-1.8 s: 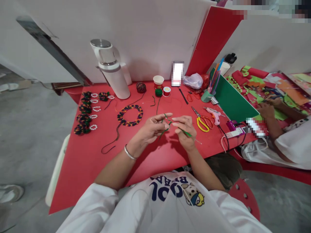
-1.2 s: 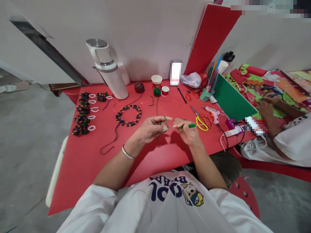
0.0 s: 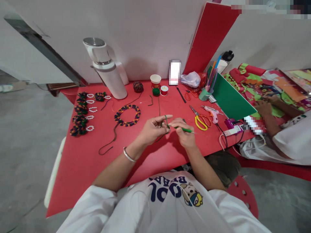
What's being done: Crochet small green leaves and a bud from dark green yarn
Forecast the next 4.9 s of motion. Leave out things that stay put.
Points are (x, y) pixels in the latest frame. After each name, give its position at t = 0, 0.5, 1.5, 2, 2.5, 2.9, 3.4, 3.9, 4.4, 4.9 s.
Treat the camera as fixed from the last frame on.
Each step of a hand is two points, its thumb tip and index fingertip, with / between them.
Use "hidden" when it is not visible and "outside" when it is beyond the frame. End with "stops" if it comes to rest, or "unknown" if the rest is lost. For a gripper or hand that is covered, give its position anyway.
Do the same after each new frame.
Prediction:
green-handled crochet hook: (186, 130) (189, 130) (186, 126) (177, 117) (159, 110) (155, 106) stops
dark green crochet piece: (167, 127) (168, 130) (166, 124) (164, 122) (155, 121) (151, 117) stops
left hand: (171, 130)/(173, 118) (171, 131)/(174, 120) (172, 124)/(172, 121) (167, 118)/(163, 121) (152, 115)/(153, 118) (149, 111)/(151, 114) stops
right hand: (179, 128)/(172, 127) (175, 128)/(171, 124) (176, 123)/(171, 121) (168, 122)/(166, 117) (156, 124)/(156, 124) (154, 121)/(151, 120) stops

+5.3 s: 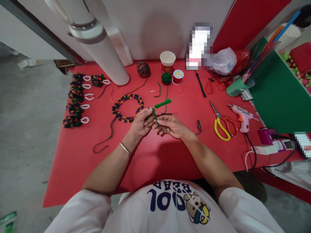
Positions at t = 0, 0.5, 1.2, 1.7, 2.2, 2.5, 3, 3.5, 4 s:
green-handled crochet hook: (163, 104) (164, 105) (165, 107) (166, 108) (167, 109) (167, 109) (168, 111) (165, 108) (159, 105)
left hand: (153, 108)/(156, 114) (154, 109)/(157, 114) (154, 111)/(158, 115) (155, 111)/(159, 115) (156, 112)/(157, 116) (156, 113)/(154, 117) (157, 114)/(155, 118) (155, 112)/(154, 116) (152, 107)/(155, 113)

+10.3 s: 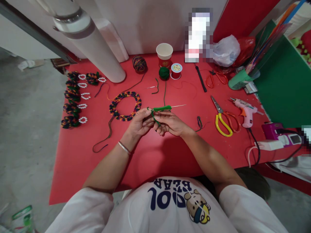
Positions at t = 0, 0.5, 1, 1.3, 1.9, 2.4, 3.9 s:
green-handled crochet hook: (162, 109) (163, 109) (164, 110) (165, 110) (193, 135) (229, 194) (252, 189)
dark green crochet piece: (155, 118) (156, 119) (156, 120) (157, 119) (165, 131) (190, 150) (185, 152)
left hand: (152, 111)/(152, 116) (152, 112)/(151, 117) (153, 112)/(152, 117) (153, 112)/(152, 117) (169, 130)/(167, 128) (203, 160)/(202, 135) (194, 160)/(196, 135)
right hand: (152, 116)/(152, 119) (153, 116)/(151, 120) (152, 115)/(152, 120) (154, 113)/(152, 121) (173, 131)/(167, 125) (212, 175)/(209, 162) (222, 185)/(207, 159)

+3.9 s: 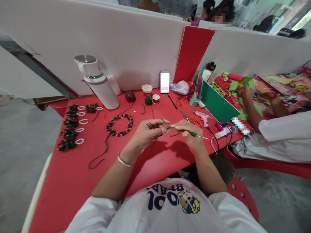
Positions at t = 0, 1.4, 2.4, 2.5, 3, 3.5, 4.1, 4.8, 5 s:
left hand: (169, 131)/(170, 123) (167, 131)/(168, 125) (167, 131)/(168, 125) (167, 131)/(168, 125) (168, 131)/(168, 125) (167, 131)/(169, 126) (167, 131)/(168, 124) (166, 132)/(166, 129) (165, 132)/(166, 129)
right hand: (181, 135)/(174, 128) (182, 133)/(174, 134) (183, 129)/(174, 131) (183, 129)/(174, 131) (183, 130)/(174, 131) (184, 129)/(174, 131) (182, 129)/(173, 130) (183, 131)/(174, 132) (181, 132)/(174, 133)

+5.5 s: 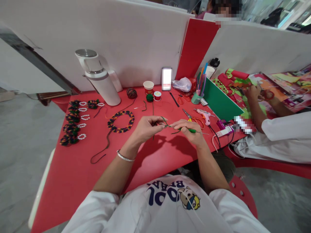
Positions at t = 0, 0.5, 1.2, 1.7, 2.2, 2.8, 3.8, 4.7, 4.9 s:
green-handled crochet hook: (190, 130) (190, 131) (182, 134) (177, 138) (186, 134) (190, 131) (186, 129) stops
left hand: (167, 128)/(167, 124) (166, 127)/(167, 122) (166, 124)/(166, 118) (170, 124)/(165, 108) (166, 126)/(167, 114) (165, 129)/(167, 118) (166, 123)/(165, 113) stops
right hand: (180, 129)/(174, 130) (180, 129)/(174, 130) (172, 132)/(168, 129) (168, 133)/(166, 125) (174, 138)/(168, 130) (181, 132)/(173, 131) (180, 126)/(172, 125) (178, 127)/(170, 124) (179, 130)/(172, 127)

